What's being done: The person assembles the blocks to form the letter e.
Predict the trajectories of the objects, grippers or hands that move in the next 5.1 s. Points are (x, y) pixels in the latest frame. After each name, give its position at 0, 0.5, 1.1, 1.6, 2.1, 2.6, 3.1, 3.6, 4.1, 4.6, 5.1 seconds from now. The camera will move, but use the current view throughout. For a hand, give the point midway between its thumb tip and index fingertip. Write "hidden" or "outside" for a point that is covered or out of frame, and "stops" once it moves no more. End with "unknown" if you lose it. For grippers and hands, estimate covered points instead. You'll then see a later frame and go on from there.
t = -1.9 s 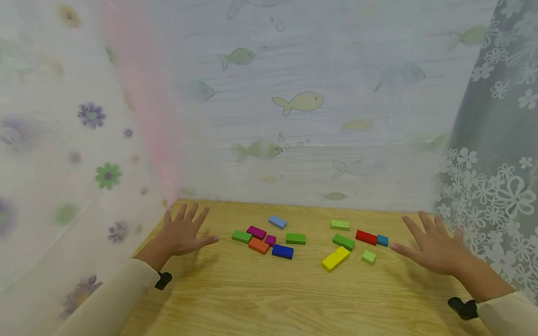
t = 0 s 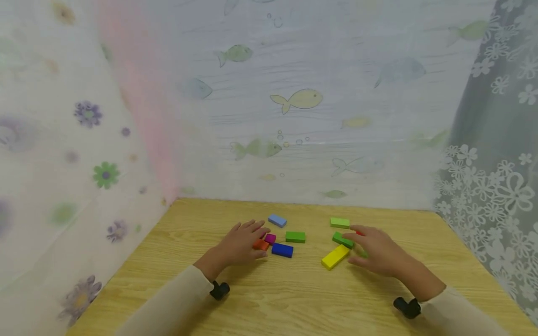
dark blue block: (282, 250) (282, 250) (282, 250) (282, 250) (280, 252) (284, 260) (284, 267) (284, 272) stops
long yellow block: (335, 257) (335, 257) (335, 256) (334, 257) (329, 258) (323, 263) (320, 269) (319, 275) stops
left hand: (267, 243) (275, 246) (275, 250) (274, 251) (272, 253) (275, 261) (275, 270) (275, 274) (279, 277) stops
right hand: (342, 248) (338, 251) (337, 254) (337, 256) (333, 258) (329, 264) (326, 271) (324, 278) (322, 281) stops

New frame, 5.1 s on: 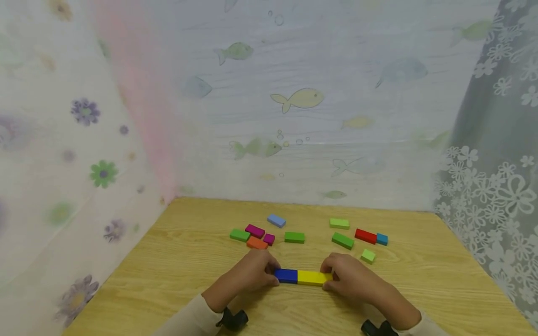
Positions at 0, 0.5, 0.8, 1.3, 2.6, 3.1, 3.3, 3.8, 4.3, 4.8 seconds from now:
right hand: (319, 282) (319, 282) (318, 282) (318, 283) (317, 265) (329, 244) (332, 239) (341, 238) (344, 241) (345, 242)

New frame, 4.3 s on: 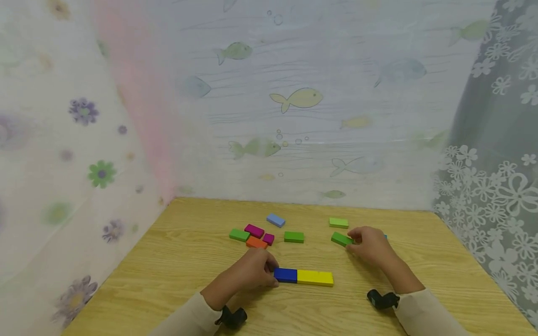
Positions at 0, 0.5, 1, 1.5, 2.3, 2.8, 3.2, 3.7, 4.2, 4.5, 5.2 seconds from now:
green block: (342, 240) (342, 240) (342, 241) (341, 242) (337, 252) (336, 257) (334, 260) (332, 260) stops
right hand: (345, 241) (345, 242) (346, 242) (344, 244) (339, 257) (336, 263) (334, 266) (332, 267) stops

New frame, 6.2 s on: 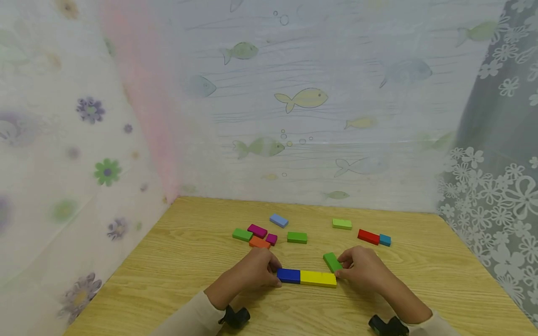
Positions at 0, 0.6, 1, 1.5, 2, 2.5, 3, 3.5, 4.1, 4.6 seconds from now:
dark blue block: (289, 275) (289, 275) (289, 275) (288, 275) (288, 275) (288, 274) (288, 275) (290, 278) (298, 291) (298, 292)
red block: (368, 237) (368, 237) (368, 237) (368, 237) (368, 237) (368, 237) (368, 237) (369, 239) (383, 246) (377, 242)
left hand: (280, 278) (280, 278) (280, 278) (280, 277) (280, 277) (280, 277) (280, 277) (281, 280) (289, 293) (289, 294)

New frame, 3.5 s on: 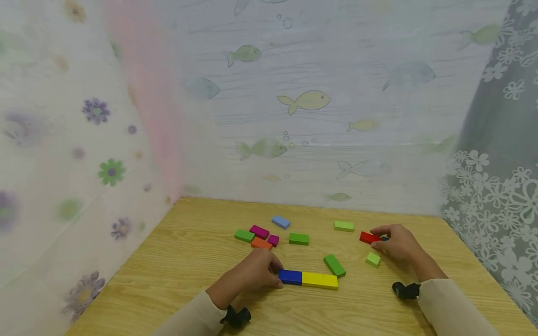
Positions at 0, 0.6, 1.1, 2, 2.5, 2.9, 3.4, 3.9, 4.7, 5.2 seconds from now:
dark blue block: (291, 277) (298, 290) (299, 291) (299, 290) (298, 290) (298, 289) (298, 289) (298, 289) (294, 283) (294, 283)
red block: (370, 238) (381, 243) (373, 239) (353, 240) (338, 243) (332, 248) (328, 254) (325, 257) (319, 253) (319, 253)
left hand: (282, 279) (289, 292) (289, 293) (290, 293) (289, 292) (289, 292) (289, 293) (289, 292) (286, 286) unknown
right hand: (368, 238) (374, 239) (367, 237) (348, 239) (334, 242) (328, 248) (324, 253) (322, 256) stops

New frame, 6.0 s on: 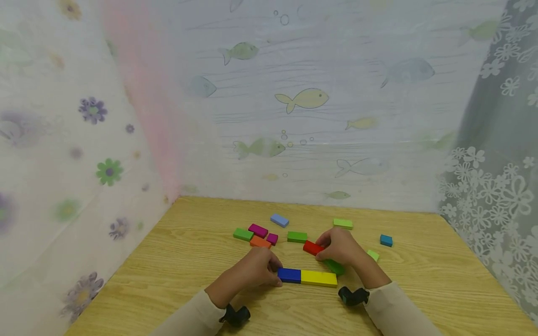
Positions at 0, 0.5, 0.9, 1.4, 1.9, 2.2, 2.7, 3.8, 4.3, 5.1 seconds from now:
green block: (297, 237) (297, 237) (297, 237) (297, 237) (297, 237) (297, 237) (297, 237) (296, 237) (291, 237) (289, 245)
right hand: (314, 252) (313, 253) (313, 253) (312, 252) (310, 237) (307, 230) (297, 233) (293, 239) (288, 238) (286, 245)

